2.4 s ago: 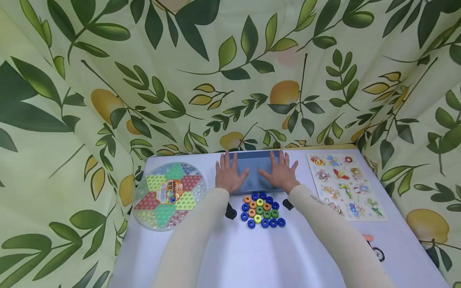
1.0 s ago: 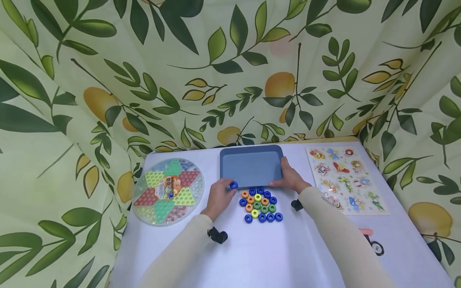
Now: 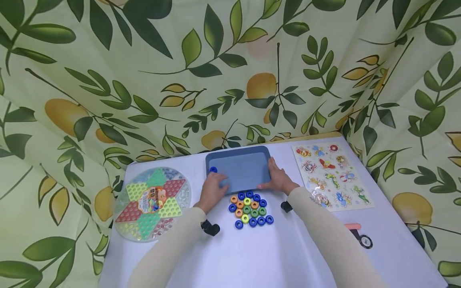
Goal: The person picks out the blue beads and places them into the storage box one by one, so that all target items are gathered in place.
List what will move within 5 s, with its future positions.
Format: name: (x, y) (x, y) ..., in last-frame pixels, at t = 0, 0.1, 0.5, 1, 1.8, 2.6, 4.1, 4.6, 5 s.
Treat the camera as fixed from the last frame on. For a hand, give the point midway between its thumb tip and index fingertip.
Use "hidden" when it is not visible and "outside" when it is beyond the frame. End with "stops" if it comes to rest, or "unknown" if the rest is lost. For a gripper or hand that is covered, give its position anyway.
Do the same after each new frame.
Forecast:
blue ring bead: (233, 208) (233, 208) (233, 209) (230, 203) (221, 173) stops
blue ring bead: (241, 196) (241, 196) (241, 196) (241, 196) (241, 196) (241, 196) (233, 178) stops
left hand: (221, 183) (224, 191) (227, 210) (225, 202) (212, 170) (233, 202) (230, 178) (225, 169) (240, 184)

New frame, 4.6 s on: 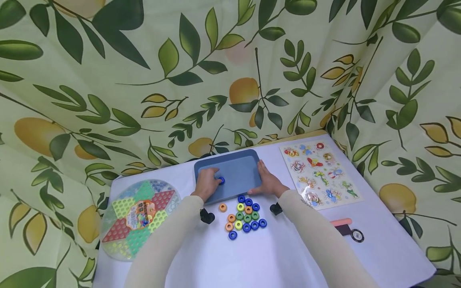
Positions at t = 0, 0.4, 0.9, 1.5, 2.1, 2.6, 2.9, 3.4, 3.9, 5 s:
blue ring bead: (241, 198) (241, 198) (241, 199) (230, 179) (230, 183) stops
blue ring bead: (249, 202) (249, 202) (249, 202) (249, 202) (249, 202) (249, 202) (254, 203) (247, 183) (270, 165) (270, 165)
left hand: (214, 175) (230, 190) (238, 200) (226, 179) (235, 185) (245, 203) (249, 204) (238, 185) (243, 190) (259, 206)

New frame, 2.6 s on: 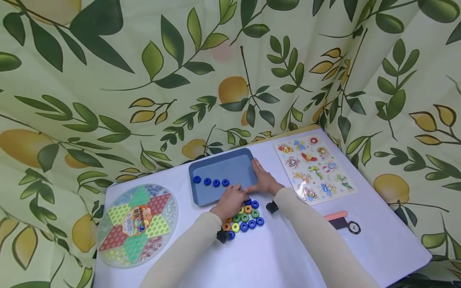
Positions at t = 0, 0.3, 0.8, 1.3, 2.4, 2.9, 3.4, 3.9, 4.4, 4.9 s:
blue ring bead: (248, 202) (250, 202) (239, 183) (251, 164) stops
blue ring bead: (255, 204) (255, 204) (255, 204) (255, 204) (258, 204) (232, 183) (228, 176) (225, 168) stops
left hand: (241, 202) (245, 204) (233, 185) (238, 189) (255, 205) (230, 182) (225, 175) (228, 226) (231, 236) (233, 237)

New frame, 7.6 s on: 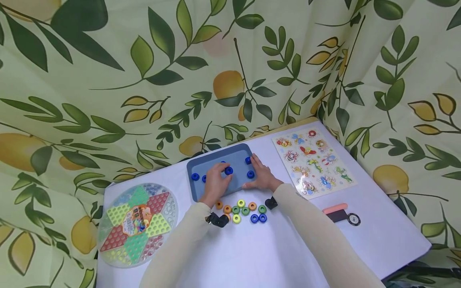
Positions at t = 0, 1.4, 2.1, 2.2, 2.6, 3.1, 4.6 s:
blue ring bead: (228, 170) (246, 179) stops
blue ring bead: (254, 218) (228, 186) (241, 165) stops
blue ring bead: (263, 218) (263, 218) (263, 218) (263, 218) (265, 220) (254, 207) (240, 184)
left hand: (225, 170) (225, 186) (250, 205) (258, 215) (260, 220) (249, 206) (210, 183)

